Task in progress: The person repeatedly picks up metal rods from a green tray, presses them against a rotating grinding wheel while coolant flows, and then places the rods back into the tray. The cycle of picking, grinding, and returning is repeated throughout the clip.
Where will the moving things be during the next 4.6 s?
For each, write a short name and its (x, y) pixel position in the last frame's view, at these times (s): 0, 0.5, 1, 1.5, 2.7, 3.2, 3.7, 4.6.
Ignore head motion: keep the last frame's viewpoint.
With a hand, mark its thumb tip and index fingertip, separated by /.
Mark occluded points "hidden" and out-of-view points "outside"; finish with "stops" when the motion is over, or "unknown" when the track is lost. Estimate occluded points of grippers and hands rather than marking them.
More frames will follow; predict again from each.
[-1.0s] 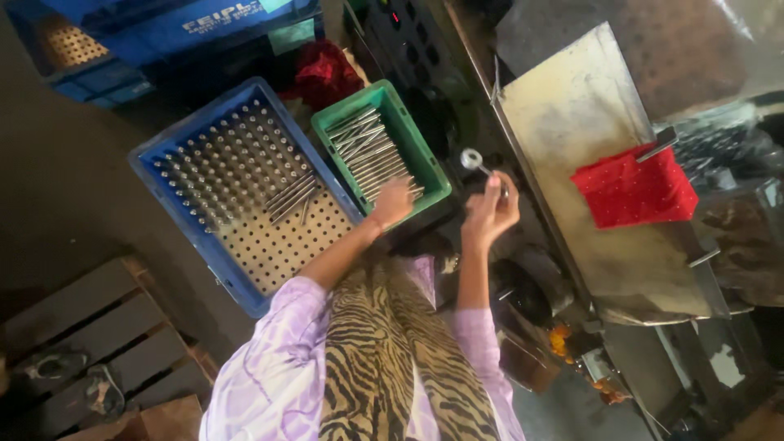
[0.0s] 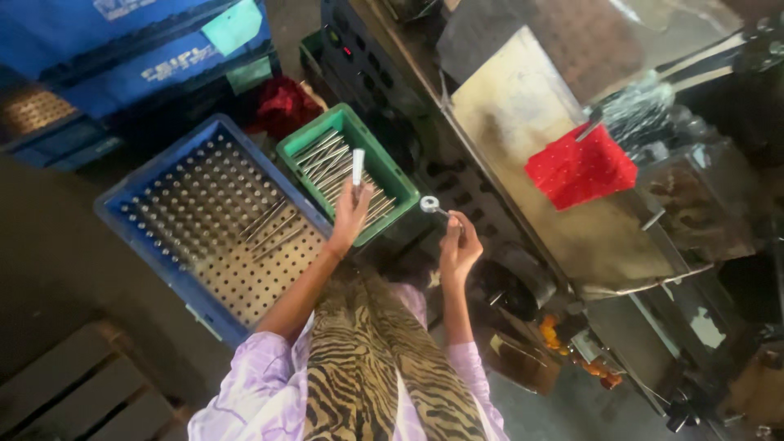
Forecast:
steel rod: (358, 174) (431, 205) (430, 217) (434, 230) (442, 261) (430, 261) (401, 240) (523, 178)
metal ring clamp with screw: (431, 205) (441, 199) (440, 213) (439, 225) (474, 239) (463, 237) (427, 210) (557, 160)
left hand: (369, 192)/(366, 191) (441, 211)/(446, 183) (448, 227)/(452, 216) (454, 244)/(450, 228) (488, 252)/(482, 245) (485, 251)/(472, 249) (431, 203)/(426, 210) (569, 169)/(561, 170)
right hand: (453, 219)/(451, 214) (466, 221)/(465, 211) (465, 239)/(469, 230) (478, 236)/(457, 249) (479, 293)/(485, 292) (482, 279)/(481, 295) (510, 243)/(505, 243) (575, 240)/(576, 243)

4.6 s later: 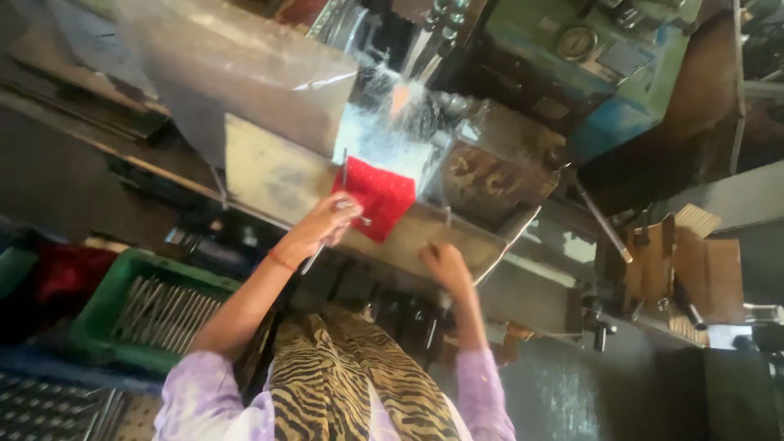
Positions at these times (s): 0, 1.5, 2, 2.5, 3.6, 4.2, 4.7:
steel rod: (322, 240) (403, 115) (404, 115) (402, 114) (418, 84) (406, 89) (402, 78)
metal ring clamp with screw: (344, 206) hidden hidden hidden (401, 65) (392, 72) (382, 67)
steel rod with ring clamp: hidden (405, 83) (405, 83) (405, 83) (426, 85) (412, 91) (401, 84)
long metal tailstock lever: (601, 219) (595, 208) stops
left hand: (359, 209)/(355, 212) (406, 83)/(394, 80) (404, 83)/(394, 78) (403, 80)/(393, 74) (427, 69)/(414, 60) (415, 73)/(400, 64) (410, 64)/(382, 62)
right hand: (422, 251)/(427, 251) (634, 223)/(623, 243) stops

